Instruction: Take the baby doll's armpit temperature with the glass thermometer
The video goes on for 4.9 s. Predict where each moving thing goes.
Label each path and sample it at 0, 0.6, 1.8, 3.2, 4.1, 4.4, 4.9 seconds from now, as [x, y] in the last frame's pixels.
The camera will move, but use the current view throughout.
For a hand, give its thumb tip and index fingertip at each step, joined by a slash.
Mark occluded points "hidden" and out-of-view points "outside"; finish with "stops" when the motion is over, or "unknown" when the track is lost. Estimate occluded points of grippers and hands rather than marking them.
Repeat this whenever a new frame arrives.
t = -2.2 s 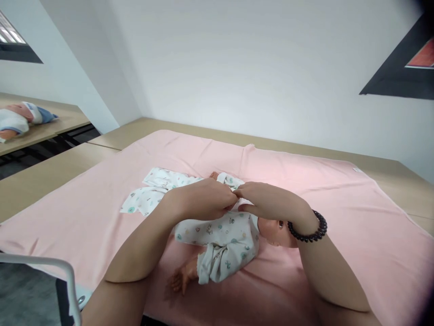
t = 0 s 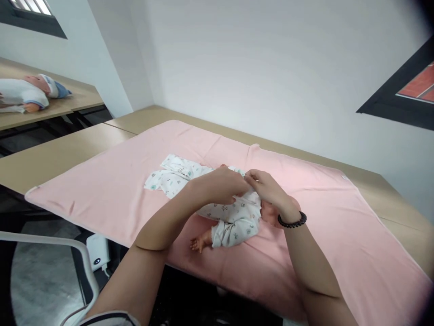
white patterned baby shirt: [233, 210] [233, 207] [227, 209] [236, 219] [238, 218] [238, 223] [230, 228]
left hand: [229, 194]/[232, 198] [222, 186]/[225, 191] [220, 183]/[217, 189] [215, 216]/[218, 224] [220, 213]/[220, 221] [215, 226]/[217, 236] [231, 203]/[228, 192]
right hand: [246, 177]/[246, 185] [248, 180]/[244, 184] [229, 187]/[226, 191] [254, 234]/[234, 222] [258, 222]/[250, 216] [266, 232]/[266, 238] [248, 210]/[239, 201]

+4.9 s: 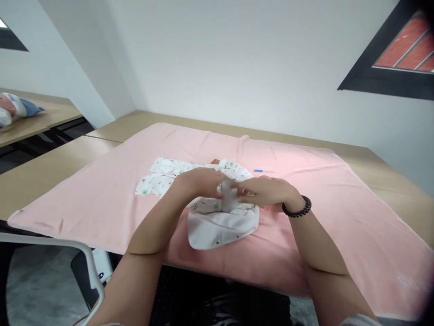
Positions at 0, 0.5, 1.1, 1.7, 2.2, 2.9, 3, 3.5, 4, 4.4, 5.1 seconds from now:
glass thermometer with blue end: [262, 171] [262, 171] [264, 168] [244, 169] [237, 168] [240, 170] [240, 170] hidden hidden hidden hidden
left hand: [222, 194]/[220, 184] [227, 178]/[222, 163] [223, 206]/[233, 177] [221, 208]/[234, 178] [222, 208]/[234, 177] [226, 202]/[235, 179] [230, 196]/[234, 178] [214, 158]/[206, 159] [209, 151]/[211, 140] [192, 174]/[203, 169] [214, 205]/[220, 199]
right hand: [240, 198]/[231, 191] [273, 165]/[269, 157] [276, 165]/[277, 167] [254, 167]/[256, 171] [250, 167]/[249, 170] [248, 171]/[246, 175] [248, 170]/[247, 176] [248, 171]/[242, 169] [251, 172]/[242, 169] [263, 184]/[252, 183] [220, 242]/[217, 233]

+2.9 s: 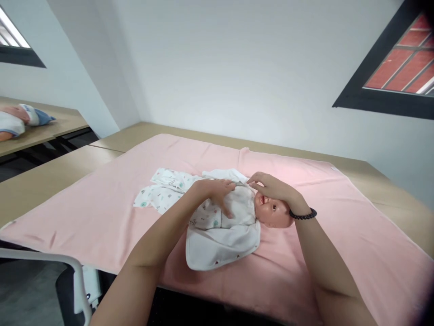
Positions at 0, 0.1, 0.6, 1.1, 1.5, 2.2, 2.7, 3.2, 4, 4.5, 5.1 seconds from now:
white patterned baby shirt: [223, 235] [223, 235] [223, 233] [223, 233] [224, 232] [227, 228] [223, 232] [226, 215] [228, 216] [224, 209] [224, 211]
left hand: [228, 217]/[236, 193] [231, 211]/[235, 192] [215, 170]/[208, 171] [211, 164]/[213, 153] [194, 188]/[205, 183] [215, 221]/[221, 214] [212, 241]/[209, 220] [214, 233]/[206, 215] [230, 206]/[212, 202] [206, 180]/[206, 180] [230, 174]/[230, 181]
right hand: [250, 185]/[248, 188] [250, 184]/[249, 190] [250, 185]/[244, 182] [253, 186]/[244, 183] [265, 199]/[254, 198] [220, 262]/[217, 251] [225, 269]/[228, 265] unknown

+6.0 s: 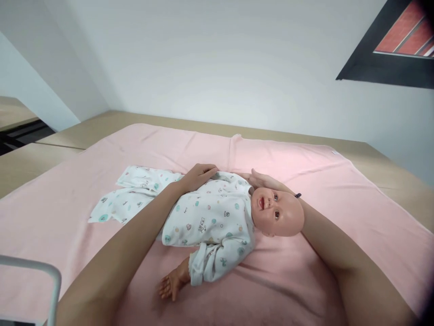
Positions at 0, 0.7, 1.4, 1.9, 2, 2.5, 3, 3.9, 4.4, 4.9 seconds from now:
right hand: [246, 189]/[245, 203] [255, 171]/[233, 195] [255, 169]/[237, 194] [254, 161]/[230, 175] [256, 159]/[231, 173] [254, 161]/[228, 180] [253, 164]/[229, 178] [254, 162]/[231, 178] [259, 159]/[232, 173] [256, 165]/[231, 178]

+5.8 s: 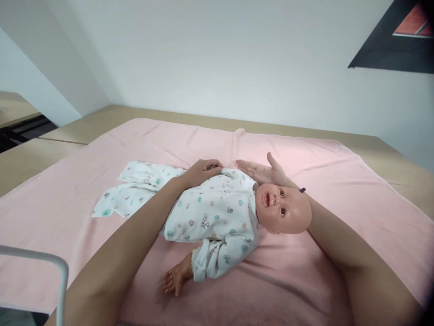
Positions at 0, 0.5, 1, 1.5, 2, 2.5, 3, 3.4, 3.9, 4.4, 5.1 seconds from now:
right hand: [264, 155]/[235, 168] [261, 155]/[233, 171] [263, 155]/[235, 168] [259, 162]/[235, 174] [259, 161]/[235, 170] [257, 164]/[234, 172] [259, 159]/[233, 171] [261, 164]/[235, 176] [260, 167]/[235, 180] [261, 162]/[233, 177] [260, 163]/[234, 177]

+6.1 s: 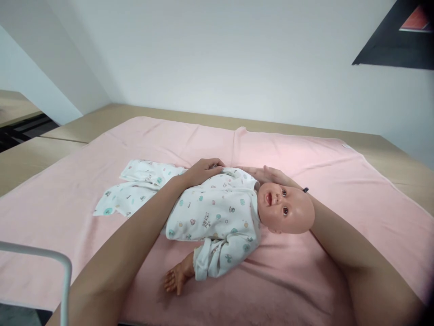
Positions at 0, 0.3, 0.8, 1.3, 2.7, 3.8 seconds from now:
right hand: [260, 166]/[236, 177] [259, 167]/[237, 180] [259, 173]/[240, 184] [259, 171]/[239, 184] [260, 172]/[240, 186] [258, 164]/[236, 181]

